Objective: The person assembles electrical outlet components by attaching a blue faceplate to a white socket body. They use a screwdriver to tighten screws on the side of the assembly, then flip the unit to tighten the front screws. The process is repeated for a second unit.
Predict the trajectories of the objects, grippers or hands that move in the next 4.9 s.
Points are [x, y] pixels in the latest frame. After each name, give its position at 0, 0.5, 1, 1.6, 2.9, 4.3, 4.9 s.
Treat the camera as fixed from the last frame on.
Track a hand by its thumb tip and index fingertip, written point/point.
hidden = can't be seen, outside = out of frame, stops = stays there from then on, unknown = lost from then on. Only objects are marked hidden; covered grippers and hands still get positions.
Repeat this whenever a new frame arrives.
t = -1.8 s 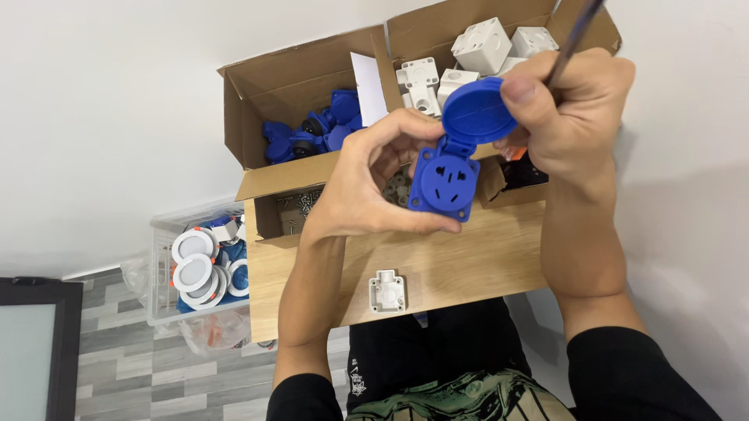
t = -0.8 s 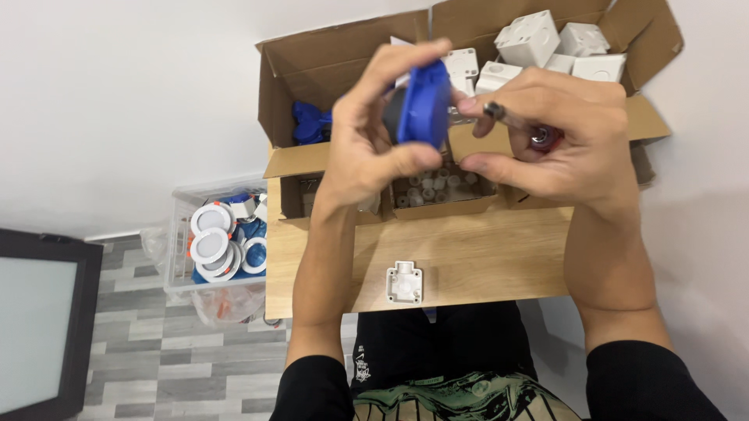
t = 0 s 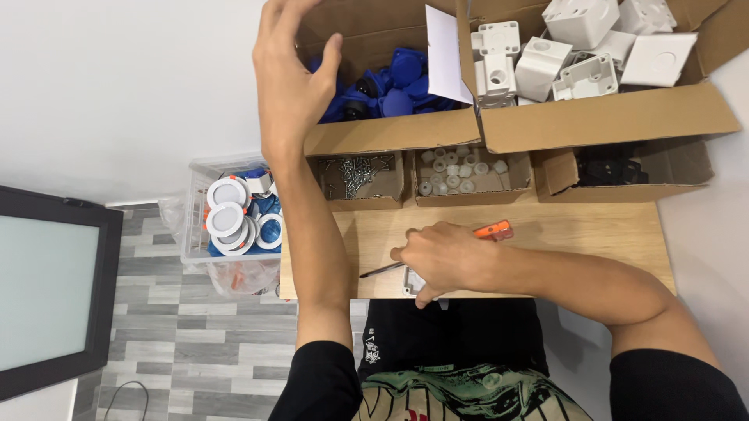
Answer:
white socket body: [417, 281] [418, 244] [455, 146] [468, 130] [485, 86] [544, 10] [504, 20]
orange-handled screwdriver: [445, 249] [448, 222] [488, 205] [547, 168] [607, 169] [628, 50] [534, 40]
left hand: [333, 42]/[327, 8] [319, 31]/[314, 12] [460, 194]/[459, 72] [475, 174]/[460, 83] [469, 150]/[437, 38] [482, 106]/[476, 78] [461, 95]/[458, 80]
right hand: [424, 315]/[409, 264] [440, 271]/[383, 228] [454, 198]/[472, 135] [481, 210]/[525, 79] [549, 140]/[549, 82] [565, 32]/[592, 25] [535, 50]/[527, 34]

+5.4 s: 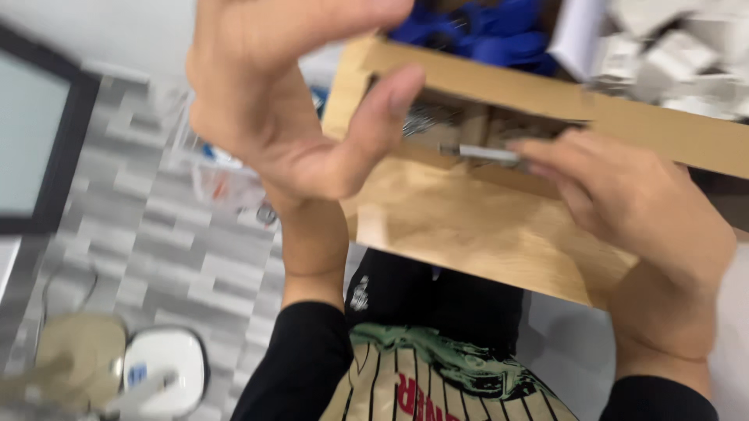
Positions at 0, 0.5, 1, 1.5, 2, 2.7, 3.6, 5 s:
orange-handled screwdriver: [515, 157] [469, 219] [533, 234] [537, 230] [536, 234] [548, 234] stops
assembled white and blue outlet: hidden [283, 86] [303, 80] [304, 74] [244, 162] [478, 254] [483, 253] [484, 258]
right hand: [556, 177]/[529, 149] [457, 226]/[434, 214] [513, 203]/[503, 201] [514, 221]/[516, 217] [515, 235]/[514, 232] [466, 277]/[507, 239] [475, 272]/[507, 242] [473, 274]/[508, 246]

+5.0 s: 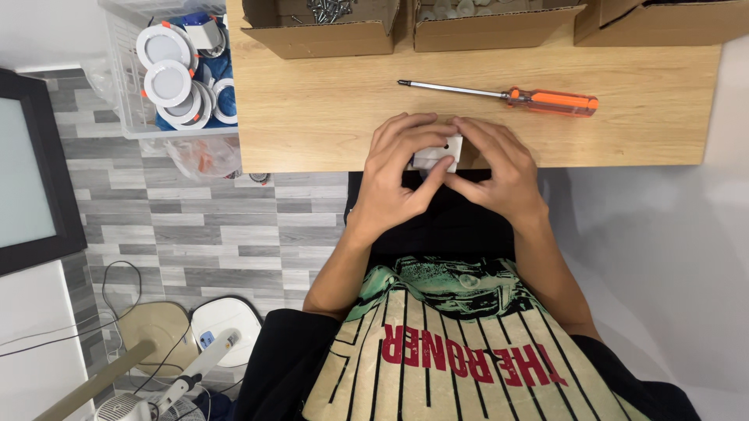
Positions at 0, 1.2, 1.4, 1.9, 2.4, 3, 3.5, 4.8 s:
orange-handled screwdriver: [506, 95] [506, 95] [506, 95] [511, 97] [557, 135] [536, 171] [532, 170] [529, 173]
assembled white and blue outlet: [437, 152] [433, 149] [442, 160] [410, 134] [388, 139] [399, 143] stops
left hand: [455, 164]/[450, 147] [476, 129]/[479, 124] [479, 180]/[475, 179] [418, 168]/[438, 125] [415, 176]/[377, 123] [427, 170]/[401, 130] stops
right hand: [439, 174]/[461, 127] [437, 182]/[463, 131] [486, 163]/[516, 120] [540, 121]/[557, 100] [612, 158]/[624, 147] [604, 183]/[606, 172] [599, 171]/[595, 170] [569, 185]/[576, 176]

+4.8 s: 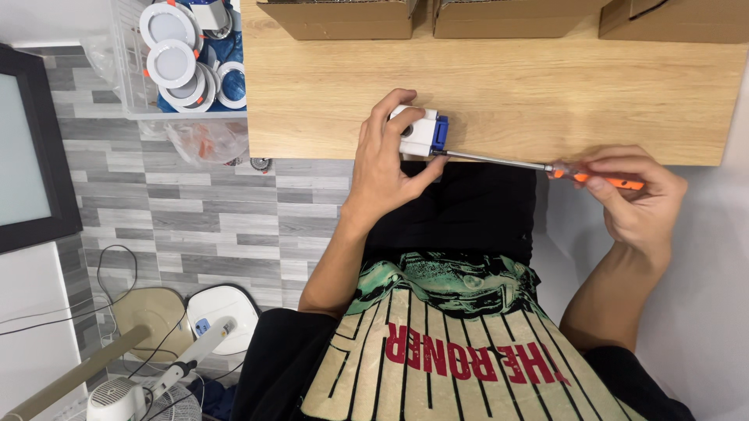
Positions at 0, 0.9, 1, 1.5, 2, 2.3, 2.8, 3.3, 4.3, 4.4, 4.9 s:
orange-handled screwdriver: [549, 168] [549, 169] [548, 171] [549, 169] [548, 170] [547, 171] [549, 169] [550, 169] [548, 171] [549, 172] [563, 174]
right hand: [589, 183]/[597, 174] [581, 198]/[601, 176] [600, 187]/[592, 169] [581, 195]/[603, 171] [587, 190]/[601, 173] [594, 190]/[595, 166] [583, 195]/[606, 180] [592, 188]/[605, 177] [602, 179]/[591, 168] [592, 185]/[595, 176] [590, 204]/[612, 208]

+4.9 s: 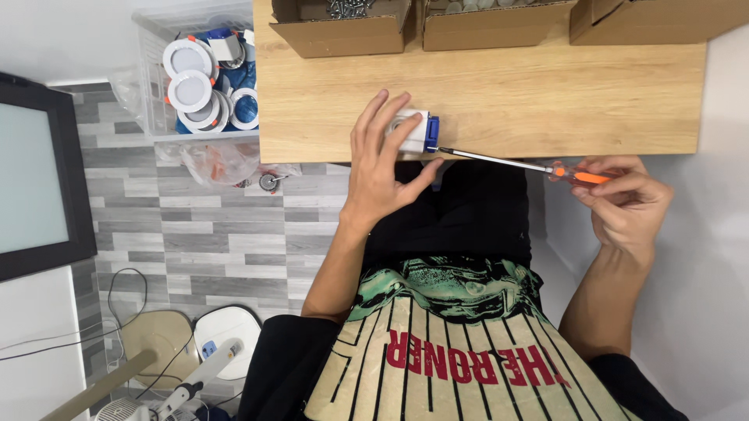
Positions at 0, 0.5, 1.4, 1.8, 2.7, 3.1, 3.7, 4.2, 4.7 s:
orange-handled screwdriver: [547, 170] [557, 176] [556, 161] [555, 157] [551, 170] [545, 167] stops
left hand: [444, 163]/[423, 125] [433, 159]/[441, 156] [435, 182]/[426, 120] [451, 153]/[432, 110] [446, 147]/[433, 127] [450, 151]/[436, 123] stops
right hand: [576, 200]/[597, 201] [586, 209]/[612, 211] [607, 183]/[613, 174] [613, 176]/[621, 168] [610, 179]/[617, 171] [605, 172]/[603, 167] [579, 195]/[593, 177] [591, 168]/[593, 167] [599, 166]/[585, 168]

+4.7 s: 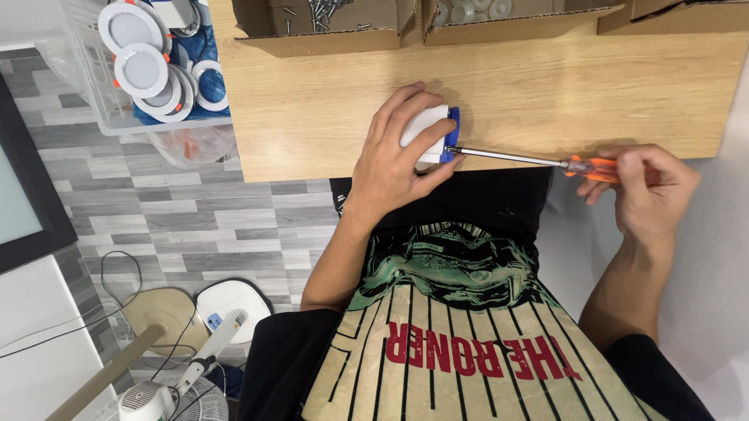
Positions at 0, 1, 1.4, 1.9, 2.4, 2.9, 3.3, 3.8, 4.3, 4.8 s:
left hand: [465, 157]/[455, 130] [465, 154]/[455, 129] [465, 156]/[455, 129] [466, 155]/[455, 128] [465, 155]/[455, 127] [465, 155]/[456, 128] [466, 155]/[455, 128] [465, 158]/[455, 128] [451, 157]/[457, 133] [449, 156]/[455, 138]
right hand: [625, 164]/[607, 161] [608, 188]/[618, 165] [607, 185]/[614, 171] [612, 182]/[612, 168] [622, 172]/[610, 167] [624, 175]/[608, 165] [611, 202]/[624, 163] [611, 193]/[635, 180] stops

